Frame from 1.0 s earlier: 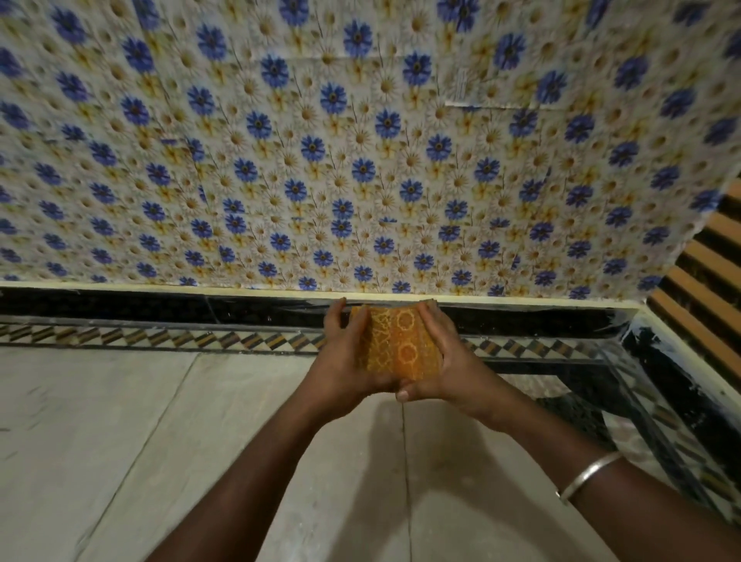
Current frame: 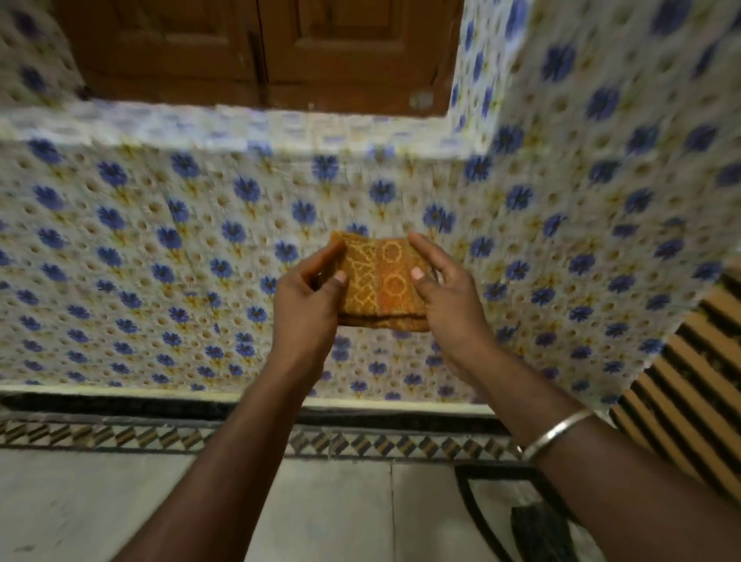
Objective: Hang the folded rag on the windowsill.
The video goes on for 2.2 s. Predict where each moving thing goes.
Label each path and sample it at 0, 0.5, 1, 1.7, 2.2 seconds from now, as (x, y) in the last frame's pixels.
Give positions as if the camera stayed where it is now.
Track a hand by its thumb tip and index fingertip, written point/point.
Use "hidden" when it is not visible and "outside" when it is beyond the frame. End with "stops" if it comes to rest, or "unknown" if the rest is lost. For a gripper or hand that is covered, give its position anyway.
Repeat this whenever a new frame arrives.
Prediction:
folded orange patterned rag: (381, 282) outside (367, 58) (364, 126) (365, 125)
left hand: (339, 270)/(338, 239) outside (317, 35)/(330, 32) (329, 121)/(336, 117) (359, 109)/(344, 119)
right hand: (415, 266)/(409, 233) outside (405, 64)/(397, 44) (389, 138)/(388, 114) (374, 127)/(388, 116)

